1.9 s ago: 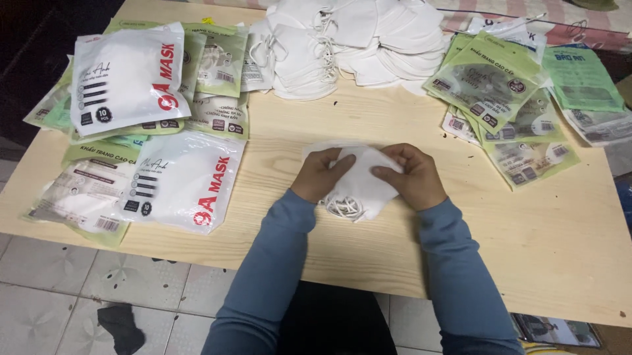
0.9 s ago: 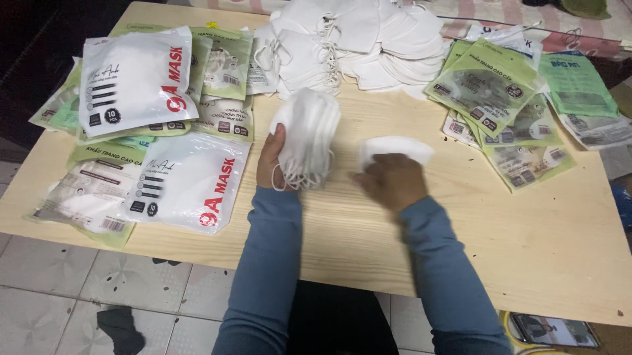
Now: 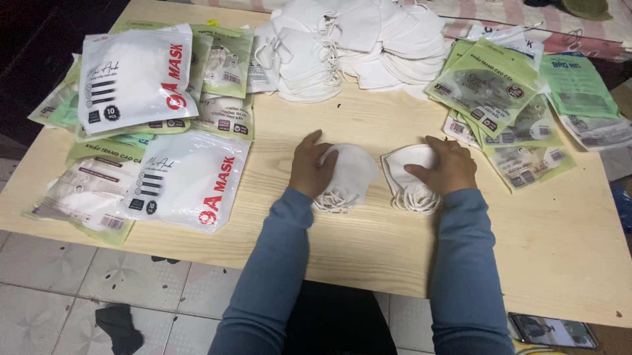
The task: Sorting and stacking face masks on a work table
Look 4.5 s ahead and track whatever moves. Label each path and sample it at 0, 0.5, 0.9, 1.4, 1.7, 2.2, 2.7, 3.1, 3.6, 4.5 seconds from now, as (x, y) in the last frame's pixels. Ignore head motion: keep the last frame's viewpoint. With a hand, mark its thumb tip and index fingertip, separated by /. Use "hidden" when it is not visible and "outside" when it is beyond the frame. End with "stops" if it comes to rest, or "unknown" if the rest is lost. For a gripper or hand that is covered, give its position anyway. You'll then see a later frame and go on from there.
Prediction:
white face mask: hidden (414, 169) (394, 170) (363, 174) (351, 158) (348, 157) hidden hidden hidden hidden
white face mask: hidden hidden hidden hidden hidden hidden (415, 167) (414, 169) (394, 153) (346, 158)
left hand: (333, 153)/(333, 147) (328, 146)/(336, 143) (332, 143)/(341, 135) (348, 149)/(359, 145) (324, 138)/(331, 136) (320, 137)/(326, 131) (325, 146)/(331, 144) (327, 147)/(333, 145) (331, 145)/(338, 141) (320, 141)/(327, 133)
right hand: (407, 167)/(427, 139) (431, 154)/(433, 146) (413, 147)/(421, 141) (379, 157)/(385, 151) (422, 147)/(430, 139) (415, 166)/(434, 142) (426, 160)/(435, 143) (437, 154)/(437, 147) (425, 140)/(430, 137) (413, 170)/(438, 134)

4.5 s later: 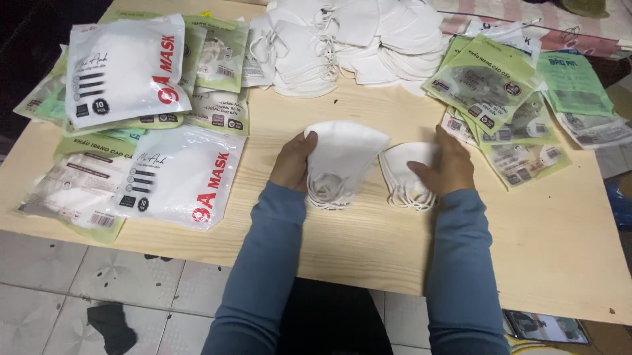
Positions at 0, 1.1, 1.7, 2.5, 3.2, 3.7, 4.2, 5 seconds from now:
stack of white face masks: (342, 162) (347, 175) (333, 153) (344, 163) (343, 174) (340, 158) (343, 166) (333, 174)
white face mask: (411, 165) (363, 163) (335, 141) hidden hidden hidden hidden hidden
white face mask: hidden hidden (408, 163) (424, 140) (354, 164) (344, 148) hidden hidden
white face mask: hidden hidden hidden hidden hidden hidden (409, 164) (374, 161)
left hand: (318, 135)/(324, 127) (341, 141)/(349, 133) (313, 128)/(322, 119) (326, 144)/(329, 129) (341, 142)/(346, 126) (318, 135)/(301, 107) (331, 150)/(333, 130) (336, 138)/(336, 142)
right hand: (412, 164)/(437, 128) (371, 154)/(381, 149) (410, 154)/(429, 131) (458, 128)/(466, 130) (373, 148)/(377, 146) (408, 155)/(415, 140) (403, 169)/(430, 136) (389, 144)/(396, 141)

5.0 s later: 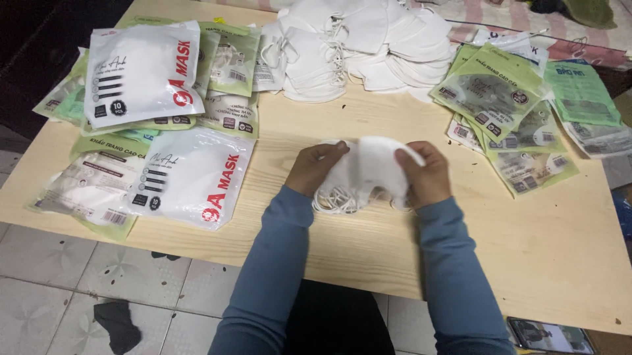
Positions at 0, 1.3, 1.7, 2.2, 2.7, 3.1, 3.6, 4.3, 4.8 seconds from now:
stack of white face masks: (341, 179) (349, 169) (338, 187) (351, 189) (348, 159) (346, 172) (344, 184) (271, 135) (341, 150)
stack of white face masks: hidden hidden hidden hidden hidden hidden hidden (308, 179) (394, 157)
white face mask: (381, 168) (353, 160) hidden hidden hidden hidden hidden hidden hidden
white face mask: hidden (424, 153) (372, 177) (369, 178) (352, 146) hidden hidden hidden hidden
white face mask: hidden hidden hidden (443, 178) (411, 175) (426, 153) (361, 175) hidden hidden
left hand: (344, 144)/(344, 148) (330, 140)/(336, 139) (343, 155)/(351, 152) (357, 164)/(362, 154) (320, 134)/(329, 127) (330, 147)/(338, 141) (346, 152)/(355, 146) (281, 140)/(296, 131) (316, 125)/(321, 117)
right hand: (396, 151)/(403, 148) (455, 140)/(456, 138) (392, 157)/(396, 149) (383, 161)/(388, 154) (417, 171)/(436, 152) (437, 143)/(449, 141) (370, 168)/(381, 156) (331, 188)/(332, 162) (376, 173)/(378, 170)

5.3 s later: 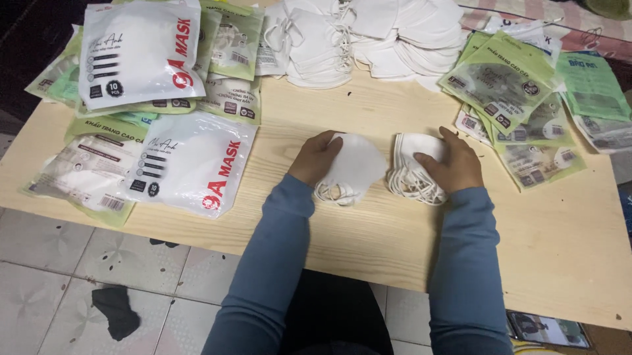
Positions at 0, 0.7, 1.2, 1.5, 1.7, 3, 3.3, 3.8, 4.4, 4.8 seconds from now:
stack of white face masks: (351, 168) (348, 168) (349, 182) (358, 175) (357, 168) (349, 178) (357, 171) (356, 168) (350, 164) (350, 176)
white face mask: (423, 158) (402, 164) (367, 173) (368, 170) (363, 163) hidden hidden hidden hidden hidden
white face mask: hidden hidden hidden hidden (419, 154) (367, 169) (366, 166) (361, 162) hidden hidden
white face mask: hidden hidden hidden hidden hidden hidden hidden (419, 154) (432, 138) (364, 167)
left hand: (342, 140)/(348, 136) (342, 142)/(350, 138) (354, 141)/(365, 137) (351, 146)/(360, 136) (348, 142)/(358, 131) (350, 143)/(360, 134) (347, 144)/(357, 132) (344, 142)/(354, 131) (338, 138)/(346, 128) (348, 139)/(357, 131)
right hand: (415, 155)/(440, 129) (425, 142)/(435, 137) (377, 153)/(386, 148) (399, 137)/(402, 138) (430, 141)/(448, 123) (374, 155)/(382, 146) (402, 137)/(405, 133) (417, 153)/(441, 135) (456, 125)/(465, 127) (384, 149)/(390, 143)

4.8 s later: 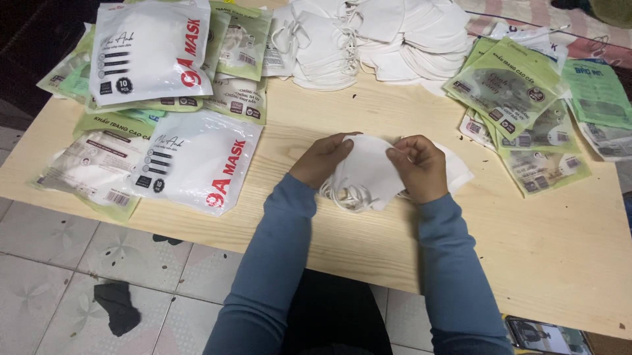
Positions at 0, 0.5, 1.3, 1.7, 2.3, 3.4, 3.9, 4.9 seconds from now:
stack of white face masks: (355, 178) (361, 170) (351, 157) (349, 167) (361, 178) (354, 165) (345, 167) (344, 139)
white face mask: hidden (420, 157) (428, 150) (387, 164) (369, 173) hidden hidden hidden
white face mask: hidden hidden hidden hidden hidden (421, 158) (393, 159) hidden
left hand: (354, 141)/(363, 133) (350, 144)/(359, 133) (335, 134)/(339, 125) (345, 136)/(351, 127) (357, 157)/(368, 140) (338, 142)/(348, 125) (344, 127)/(351, 132) (321, 123)/(333, 116)
right hand: (389, 152)/(396, 146) (432, 136)/(435, 134) (454, 133)/(464, 131) (411, 144)/(418, 138) (404, 141)/(407, 141) (435, 155)/(443, 149) (415, 141)/(421, 136) (424, 159)/(449, 137)

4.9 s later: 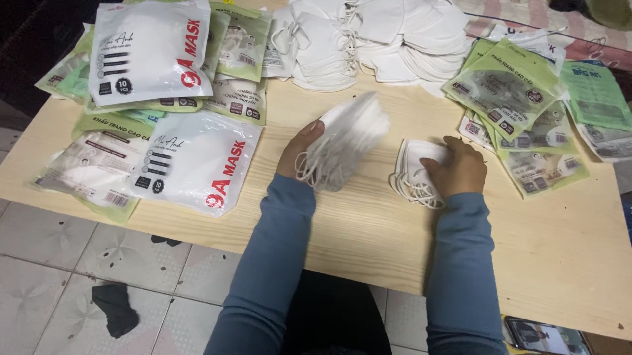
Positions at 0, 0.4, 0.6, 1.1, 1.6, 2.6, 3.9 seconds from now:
stack of white face masks: (344, 141) (356, 161) (358, 163) (359, 161) (354, 149) (358, 178) (355, 155)
white face mask: hidden hidden hidden (423, 161) (424, 160) (372, 167) hidden
left hand: (321, 124)/(332, 117) (338, 140)/(341, 116) (338, 142)/(348, 130) (340, 143)/(345, 129) (331, 138)/(338, 122) (369, 141)/(368, 148) (319, 111)/(339, 131)
right hand: (423, 161)/(448, 139) (448, 149)/(449, 146) (439, 153)/(449, 141) (435, 165)/(447, 153) (438, 164)/(444, 153) (383, 153)/(390, 138) (361, 177)/(369, 148)

